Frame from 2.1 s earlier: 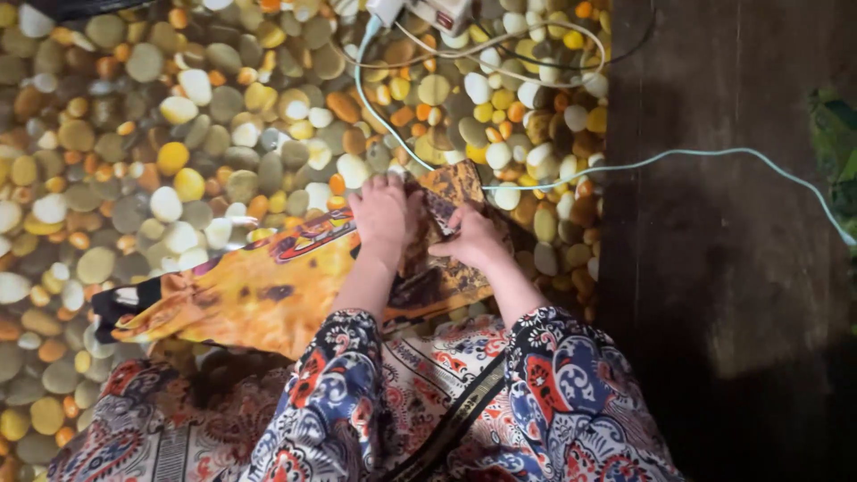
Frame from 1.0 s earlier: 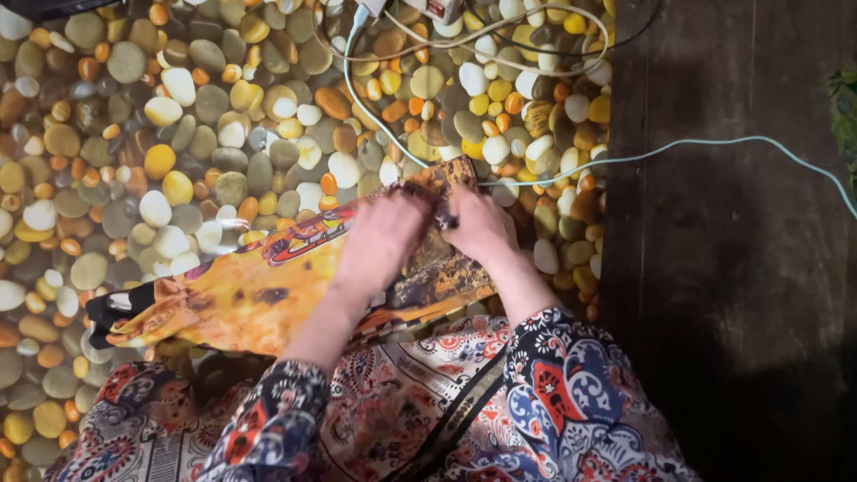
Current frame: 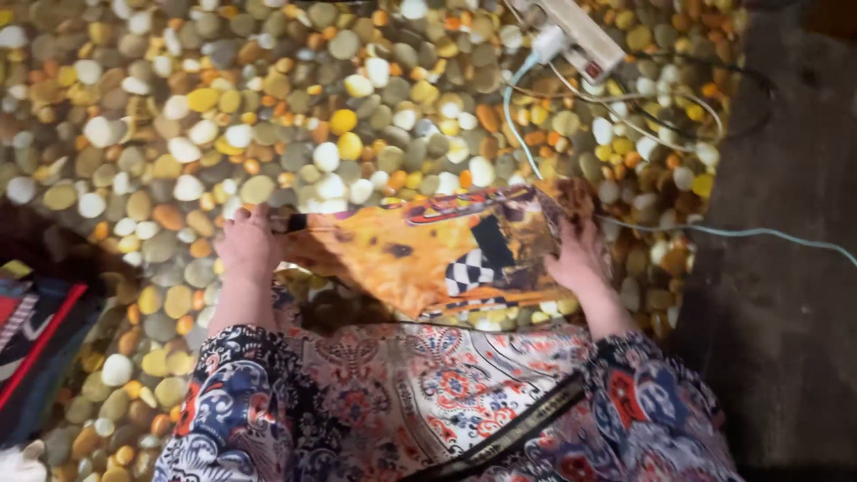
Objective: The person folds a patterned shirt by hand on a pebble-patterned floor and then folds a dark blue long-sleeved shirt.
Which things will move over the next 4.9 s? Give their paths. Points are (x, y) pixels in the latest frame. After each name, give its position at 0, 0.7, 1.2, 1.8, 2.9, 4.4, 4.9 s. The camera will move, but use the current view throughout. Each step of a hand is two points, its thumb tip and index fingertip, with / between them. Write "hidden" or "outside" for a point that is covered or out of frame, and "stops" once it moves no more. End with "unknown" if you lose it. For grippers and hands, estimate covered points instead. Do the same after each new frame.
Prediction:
orange patterned shirt: (422, 252) (454, 260) (461, 260) (461, 258) (502, 257) (514, 256) (511, 245)
left hand: (279, 239)/(266, 210) (284, 216)/(243, 214) (324, 257)/(297, 242) (327, 232)/(297, 213) (455, 289)/(419, 219) (445, 260)/(440, 247) (512, 245)/(487, 223)
right hand: (541, 259)/(554, 214) (387, 319)/(378, 275) (375, 252)/(378, 230) (391, 271)/(401, 239) (506, 236)/(530, 215) (481, 255)/(499, 228) (493, 252)/(493, 237)

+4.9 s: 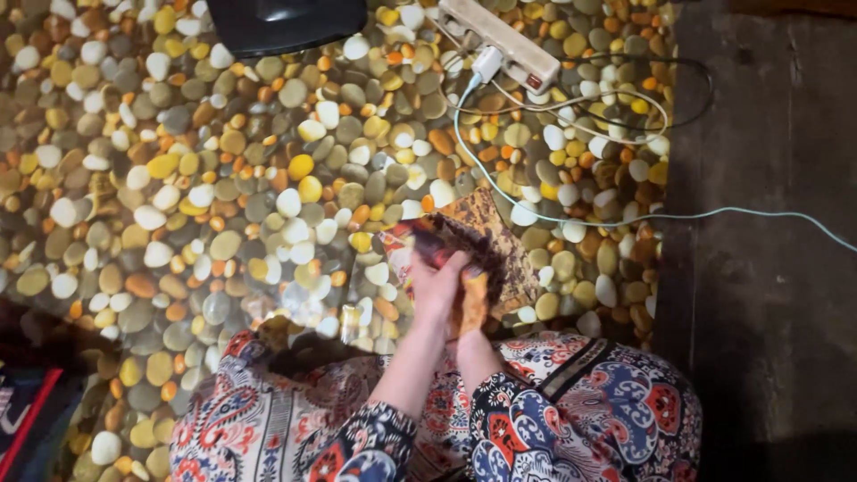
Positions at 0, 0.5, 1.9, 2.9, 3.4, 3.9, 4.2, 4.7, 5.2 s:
orange patterned shirt: (465, 254) (445, 264) (429, 265) (410, 270) (411, 264) (419, 312) (423, 336) (84, 434) outside
left hand: (462, 255)/(437, 238) (398, 266)/(381, 241) (375, 263)/(365, 266) (384, 277)/(355, 249) (379, 280)/(355, 278) (391, 298)/(387, 304) (388, 286)/(387, 301) outside/(46, 439) outside
right hand: (450, 264)/(450, 249) (460, 262)/(445, 263) (454, 273)/(469, 256) (421, 286)/(445, 253) (449, 292)/(473, 267) (461, 331)/(459, 306) (500, 350)/(482, 303) (196, 381)/(177, 329) (69, 473)/(22, 426)

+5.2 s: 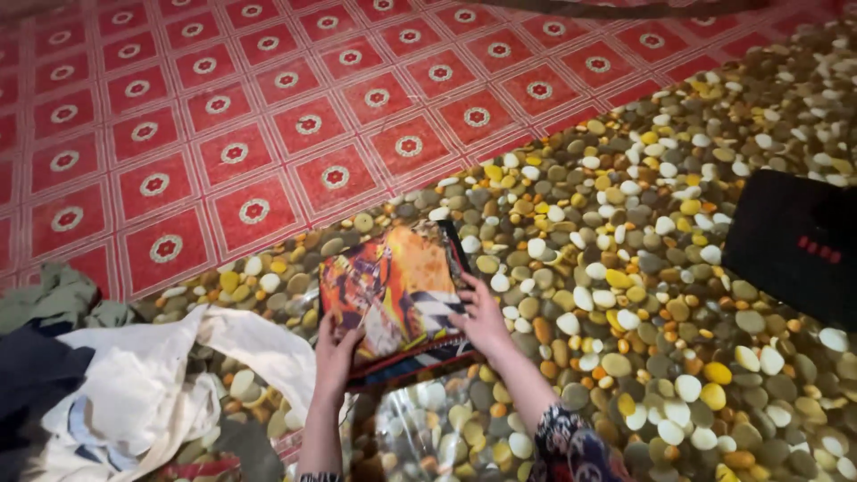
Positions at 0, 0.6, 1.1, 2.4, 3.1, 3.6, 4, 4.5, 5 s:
orange patterned shirt: (392, 288) (389, 263) (394, 262) (550, 245) stops
left hand: (360, 328)/(342, 301) (426, 259)/(410, 221) (429, 264)/(406, 217) outside/(781, 439) (771, 469)/(813, 425) (760, 468)/(799, 431) (749, 466)/(790, 436) (748, 465)/(785, 437) (745, 466)/(777, 439)
right hand: (449, 317)/(461, 272) (428, 304)/(423, 262) (437, 325)/(443, 280) outside/(755, 452) outside/(757, 458) (776, 481)/(754, 467) (752, 479)/(744, 470) stops

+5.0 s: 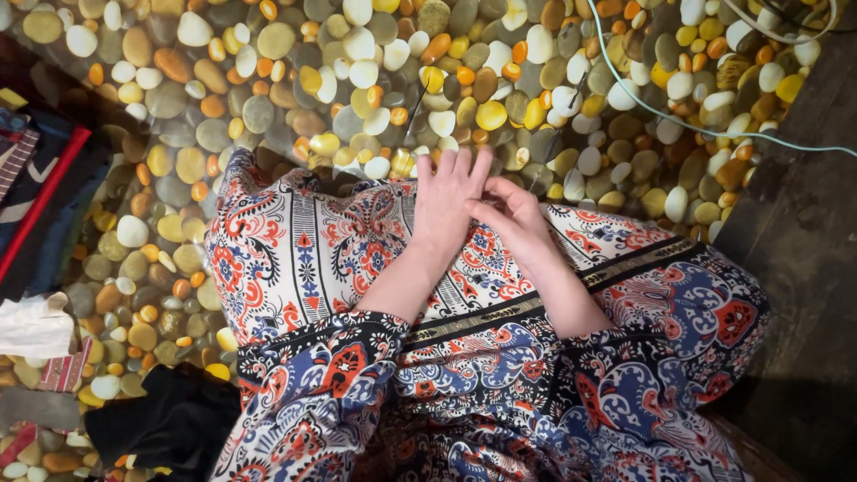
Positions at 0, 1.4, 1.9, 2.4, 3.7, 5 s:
left hand: (473, 185)/(485, 139) (463, 193)/(460, 180) (459, 195)/(459, 203) (457, 194)/(457, 202) (455, 201)/(454, 143) outside
right hand: (471, 205)/(466, 192) (450, 250)/(466, 179) (440, 267)/(473, 170) (435, 277)/(473, 168) (418, 237)/(471, 158) outside

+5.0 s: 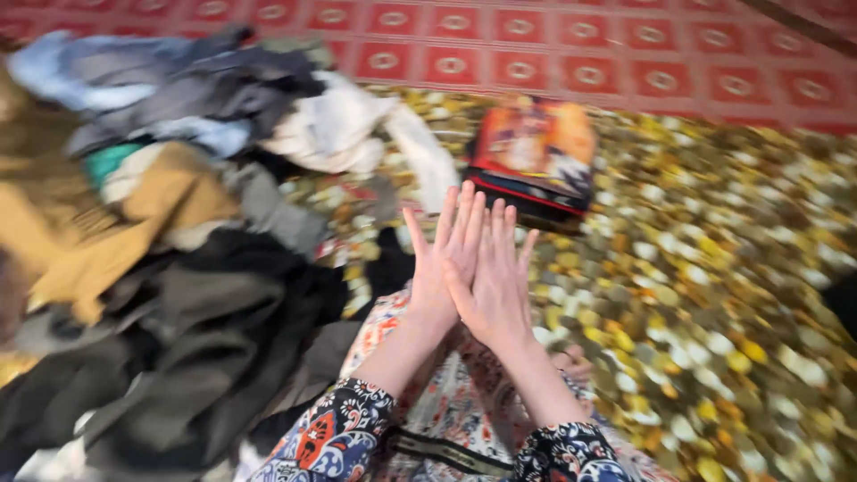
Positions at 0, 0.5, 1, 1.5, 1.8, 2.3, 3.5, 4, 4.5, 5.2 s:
dark blue long-sleeved shirt: hidden outside outside outside outside outside (220, 288) (292, 250) (724, 154) hidden
left hand: (474, 248)/(479, 195) (403, 254)/(395, 198) (237, 286)/(190, 237) (151, 416)/(98, 391) (132, 455)/(66, 451) outside (313, 334)/(302, 293) (272, 338)/(252, 292) (440, 117)/(444, 44) outside
right hand: (445, 266)/(490, 207) (364, 281)/(394, 211) (184, 348)/(188, 252) outside/(97, 410) outside/(105, 455) outside/(140, 458) (325, 270)/(317, 258) (378, 203)/(363, 179) (734, 69)/(679, 35) outside

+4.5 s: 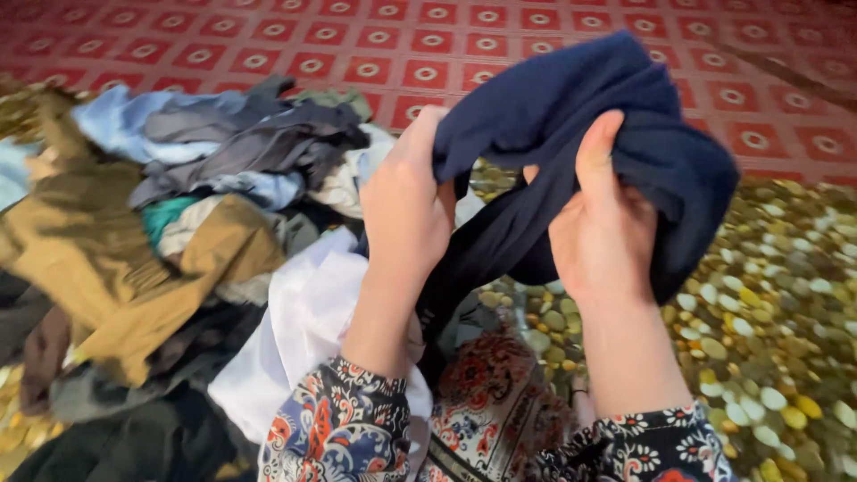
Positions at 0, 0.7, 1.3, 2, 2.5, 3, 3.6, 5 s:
dark blue long-sleeved shirt: (569, 147) outside outside outside outside outside outside outside
left hand: (444, 166)/(447, 121) outside outside outside outside outside outside/(843, 316) outside/(808, 474)
right hand: (612, 130)/(585, 114) outside outside outside outside outside outside outside

